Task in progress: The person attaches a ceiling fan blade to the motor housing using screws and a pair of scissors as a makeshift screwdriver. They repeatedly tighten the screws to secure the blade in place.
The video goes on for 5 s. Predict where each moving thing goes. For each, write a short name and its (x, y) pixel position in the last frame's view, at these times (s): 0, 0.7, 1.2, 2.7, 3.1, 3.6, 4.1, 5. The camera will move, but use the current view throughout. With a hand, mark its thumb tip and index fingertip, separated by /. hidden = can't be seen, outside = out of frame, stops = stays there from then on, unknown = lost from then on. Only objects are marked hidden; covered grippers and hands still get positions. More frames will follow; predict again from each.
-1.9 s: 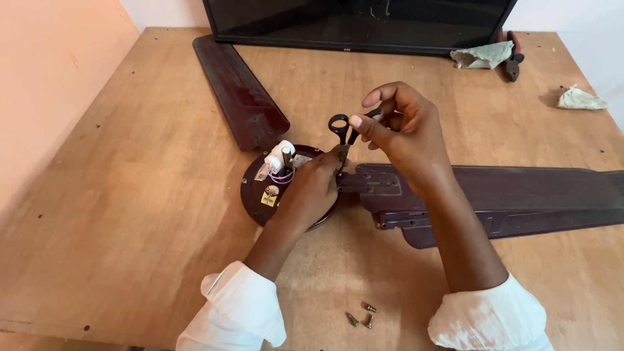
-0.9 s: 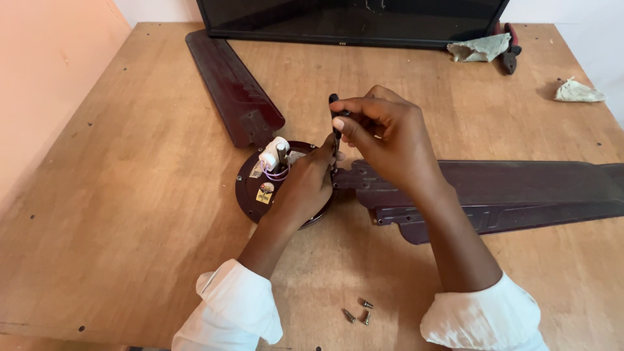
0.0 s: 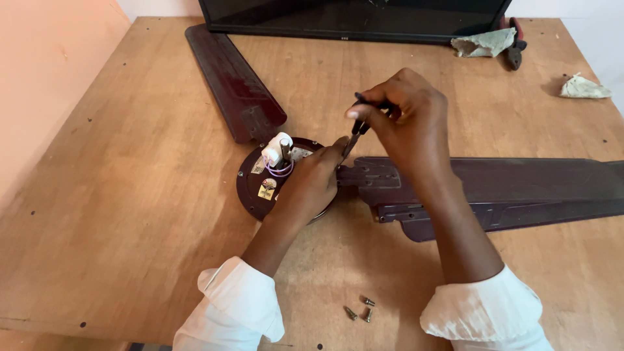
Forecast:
black-handled scissors: (358, 128) (360, 131) (358, 129) (351, 121) (348, 121) (349, 120) stops
left hand: (327, 172)/(348, 135) (328, 175)/(350, 142) (327, 174)/(348, 145) (343, 156)/(341, 146) stops
right hand: (348, 108)/(364, 97) (359, 106)/(350, 95) (354, 102)/(356, 107) (345, 113)/(349, 104) (343, 117)/(344, 102) (343, 113)/(348, 101) (345, 110)/(346, 100) (357, 106)/(352, 90)

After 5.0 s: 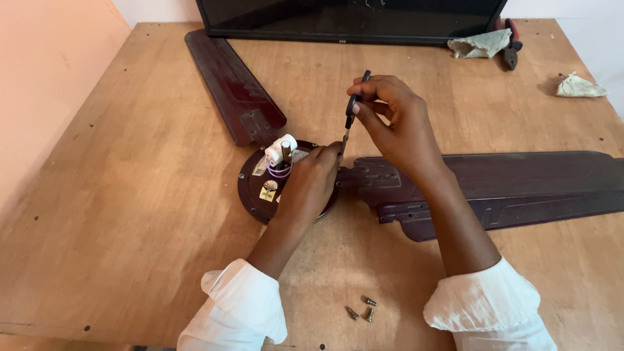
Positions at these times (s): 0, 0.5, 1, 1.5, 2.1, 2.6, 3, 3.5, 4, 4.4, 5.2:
black-handled scissors: (351, 116) (352, 120) (350, 126) (351, 127) (347, 130) (341, 134) (344, 144) (428, 189) (425, 249) (419, 250) (422, 254)
left hand: (339, 157)/(339, 146) (338, 158)/(339, 153) (334, 162)/(340, 152) (326, 168)/(342, 147) (326, 167)/(338, 148) (328, 167)/(338, 151) (329, 169)/(340, 149) (324, 168)/(342, 146) (328, 171)/(345, 148) (328, 172)/(345, 149) (334, 163)/(341, 144)
right hand: (356, 106)/(351, 91) (355, 108)/(354, 97) (345, 111)/(354, 98) (349, 109)/(359, 99) (342, 115)/(353, 101) (339, 118)/(348, 106) (352, 130)/(358, 115) (466, 175)/(468, 171) (456, 253)/(464, 238) (456, 262)/(463, 236) (379, 312)/(368, 301)

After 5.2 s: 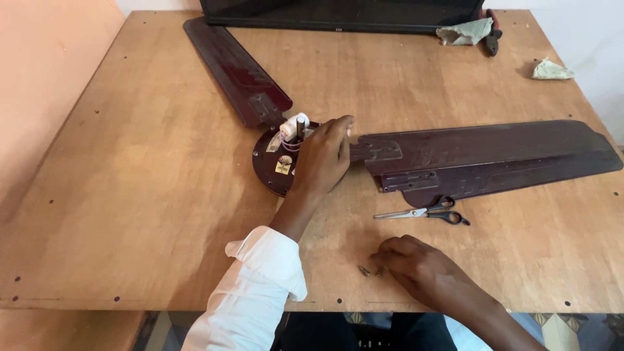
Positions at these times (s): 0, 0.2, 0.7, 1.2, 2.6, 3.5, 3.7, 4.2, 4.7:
small metal screw: (375, 259) (376, 261) (370, 185) hidden hidden hidden hidden hidden hidden
right hand: (389, 270)/(378, 262) (390, 273)/(379, 265) (382, 194)/(376, 185) (361, 146)/(357, 140) (357, 158)/(353, 147) (353, 159)/(352, 146) (354, 157)/(353, 146) (356, 160)/(350, 149) (356, 161)/(352, 149)

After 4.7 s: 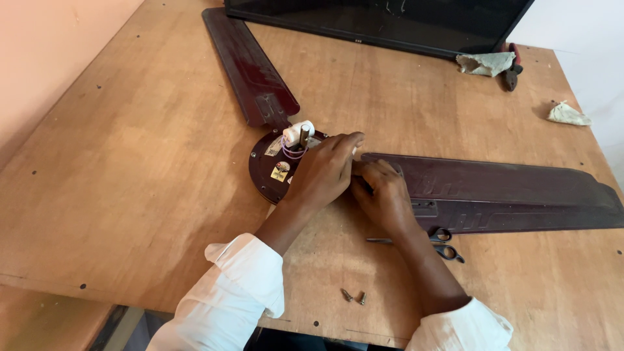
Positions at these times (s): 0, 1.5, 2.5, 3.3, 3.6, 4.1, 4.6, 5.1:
left hand: (349, 153)/(359, 135) (341, 144)/(352, 124) (344, 143)/(354, 126) (339, 143)/(351, 123) (338, 139)/(348, 120) (332, 140)/(343, 118) stops
right hand: (357, 183)/(354, 170) (355, 177)/(352, 167) (356, 177)/(355, 165) (357, 177)/(354, 167) (356, 176)/(354, 165) (348, 172)/(353, 165) (356, 176)/(349, 164) (353, 176)/(351, 164)

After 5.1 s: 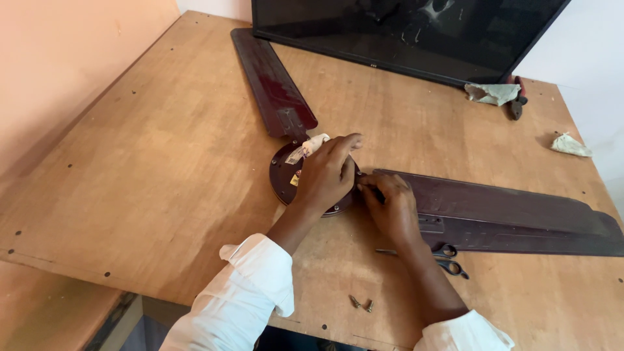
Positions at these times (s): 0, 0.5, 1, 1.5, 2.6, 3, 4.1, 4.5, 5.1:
left hand: (348, 156)/(358, 137) (348, 157)/(358, 137) (347, 157)/(357, 136) (347, 157)/(358, 137) (348, 157)/(359, 137) (348, 157)/(359, 137) (350, 164)/(364, 144) stops

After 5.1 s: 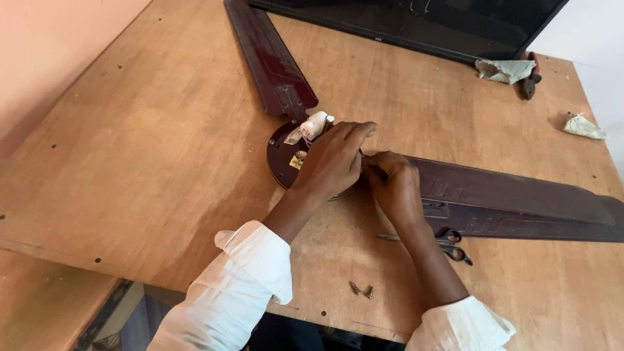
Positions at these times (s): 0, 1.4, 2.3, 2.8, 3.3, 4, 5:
black-handled scissors: (438, 243) (438, 243) (438, 243) (437, 249) (435, 255) (412, 171) (400, 129)
left hand: (353, 150)/(370, 125) (354, 152)/(373, 128) (366, 174)/(369, 163) (362, 173)/(370, 163) (362, 171)/(369, 162) (364, 164)/(379, 153) (373, 164)/(371, 158)
right hand: (370, 170)/(367, 158) (367, 168)/(364, 157) (412, 176)/(418, 174) (449, 268)/(443, 241) (451, 270)/(453, 233) (435, 162)/(449, 138) (397, 118)/(418, 96)

